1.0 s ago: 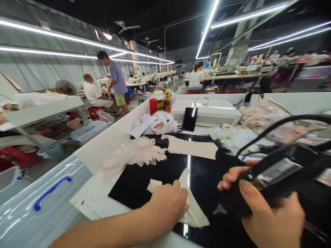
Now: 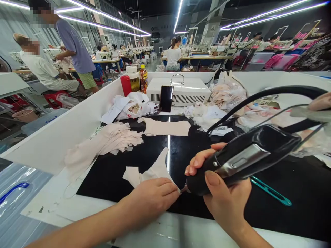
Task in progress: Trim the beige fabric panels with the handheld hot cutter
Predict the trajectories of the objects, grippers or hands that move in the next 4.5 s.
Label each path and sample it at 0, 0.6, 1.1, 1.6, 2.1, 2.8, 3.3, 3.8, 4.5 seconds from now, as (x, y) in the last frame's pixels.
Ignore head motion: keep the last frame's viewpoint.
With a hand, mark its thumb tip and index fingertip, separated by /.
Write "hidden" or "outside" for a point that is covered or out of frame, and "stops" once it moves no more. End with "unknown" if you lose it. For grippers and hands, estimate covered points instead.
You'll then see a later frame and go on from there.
black handheld hot cutter: (243, 158) (241, 158) (228, 148) (219, 144) (219, 142) (222, 147) (219, 144) (210, 140) (213, 143)
beige fabric panel: (154, 176) (155, 176) (156, 175) (155, 175) (154, 177) (157, 179) (158, 180) (160, 181) (160, 197)
left hand: (172, 197)/(180, 196) (171, 197)/(178, 191) (172, 199)/(179, 192) (174, 201)/(179, 192) (173, 201)/(179, 191) (169, 192)/(173, 189) (171, 195)/(172, 192) (172, 196)/(172, 191) (160, 176)/(165, 177)
right hand: (204, 168)/(214, 151) (203, 165)/(213, 150) (194, 155)/(206, 142) (189, 150)/(202, 138) (188, 149)/(202, 138) (190, 157)/(201, 143) (187, 152)/(199, 140) (181, 147)/(195, 136) (183, 152)/(195, 139)

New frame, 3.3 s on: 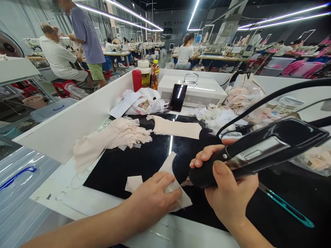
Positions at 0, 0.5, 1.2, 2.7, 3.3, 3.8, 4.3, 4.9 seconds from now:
black handheld hot cutter: (251, 154) (239, 147) (243, 151) (229, 145) (217, 139) (216, 139) (218, 140) (219, 135)
beige fabric panel: (165, 180) (167, 181) (166, 198) (170, 201) (170, 202) (166, 199) stops
left hand: (179, 198)/(179, 194) (179, 199)/(179, 194) (168, 177)/(172, 178) (167, 195)/(174, 183) (167, 194)/(174, 184) (162, 177)/(166, 175) (159, 170)/(166, 175) (161, 179)/(166, 177)
right hand: (210, 158)/(223, 145) (202, 151)/(217, 140) (205, 156)/(217, 144) (192, 148)/(207, 146) (184, 143)/(202, 136) (183, 143)/(201, 136) (184, 142)/(202, 137) (188, 138)/(202, 131)

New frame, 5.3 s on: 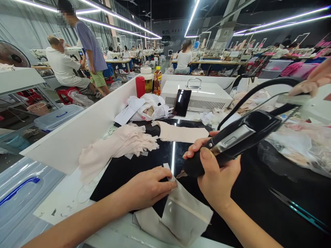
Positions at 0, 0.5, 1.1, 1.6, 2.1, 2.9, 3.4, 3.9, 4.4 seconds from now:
black handheld hot cutter: (231, 142) (227, 140) (225, 139) (225, 141) (224, 141) (222, 141) (221, 142) (253, 144) (304, 178)
beige fabric panel: (179, 214) (179, 213) (179, 213) (179, 214) (178, 213) (177, 212) (178, 213) (177, 211) (187, 218)
left hand: (172, 190)/(176, 186) (172, 190)/(177, 186) (171, 191)/(176, 186) (172, 190)/(177, 185) (170, 191)/(175, 182) (169, 190)/(174, 183) (169, 190)/(173, 183) (167, 185)/(172, 180) (192, 203)/(199, 202)
right hand: (198, 145)/(211, 137) (194, 144)/(207, 136) (195, 143)/(208, 135) (191, 146)/(206, 136) (190, 145)/(207, 136) (189, 145)/(207, 137) (188, 146)/(204, 138) (214, 149)/(229, 140) (253, 178)/(264, 170)

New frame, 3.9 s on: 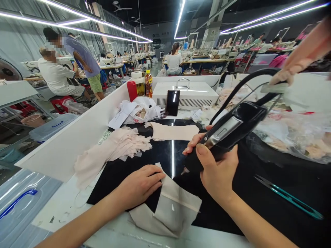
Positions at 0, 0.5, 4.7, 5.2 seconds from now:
black handheld hot cutter: (225, 136) (250, 158) (270, 144) (270, 144)
beige fabric panel: (172, 207) (187, 215) (164, 154) (173, 132)
left hand: (161, 183)/(167, 178) (184, 197)/(191, 196) (156, 134)/(159, 147) (157, 121)/(154, 121)
right hand: (194, 143)/(208, 134) (227, 165)/(237, 158) (160, 144)/(159, 142) (184, 127)/(184, 124)

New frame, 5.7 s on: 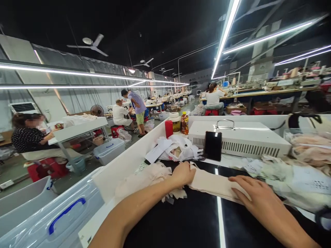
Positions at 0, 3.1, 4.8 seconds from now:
left hand: (196, 170)/(191, 166) outside outside
right hand: (232, 188)/(227, 180) outside unknown

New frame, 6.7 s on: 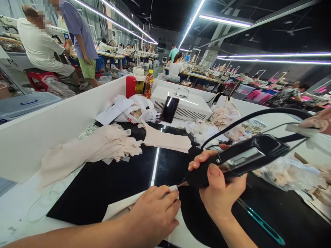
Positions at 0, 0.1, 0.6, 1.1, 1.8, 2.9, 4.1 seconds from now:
black handheld hot cutter: (235, 161) (234, 160) (238, 159) (237, 158) (266, 163) outside outside
beige fabric panel: (163, 210) (163, 210) (162, 210) (162, 210) (161, 208) (145, 193) (143, 190)
left hand: (181, 218)/(178, 201) (182, 219)/(179, 202) (181, 220)/(179, 202) (182, 219)/(180, 201) (171, 204)/(173, 195) (192, 225)/(189, 230) (186, 221)/(183, 228)
right hand: (207, 161)/(221, 149) (206, 161)/(221, 149) (207, 161)/(220, 150) (204, 158)/(218, 151) (220, 161)/(233, 150) (248, 203)/(265, 197) (237, 201)/(256, 199)

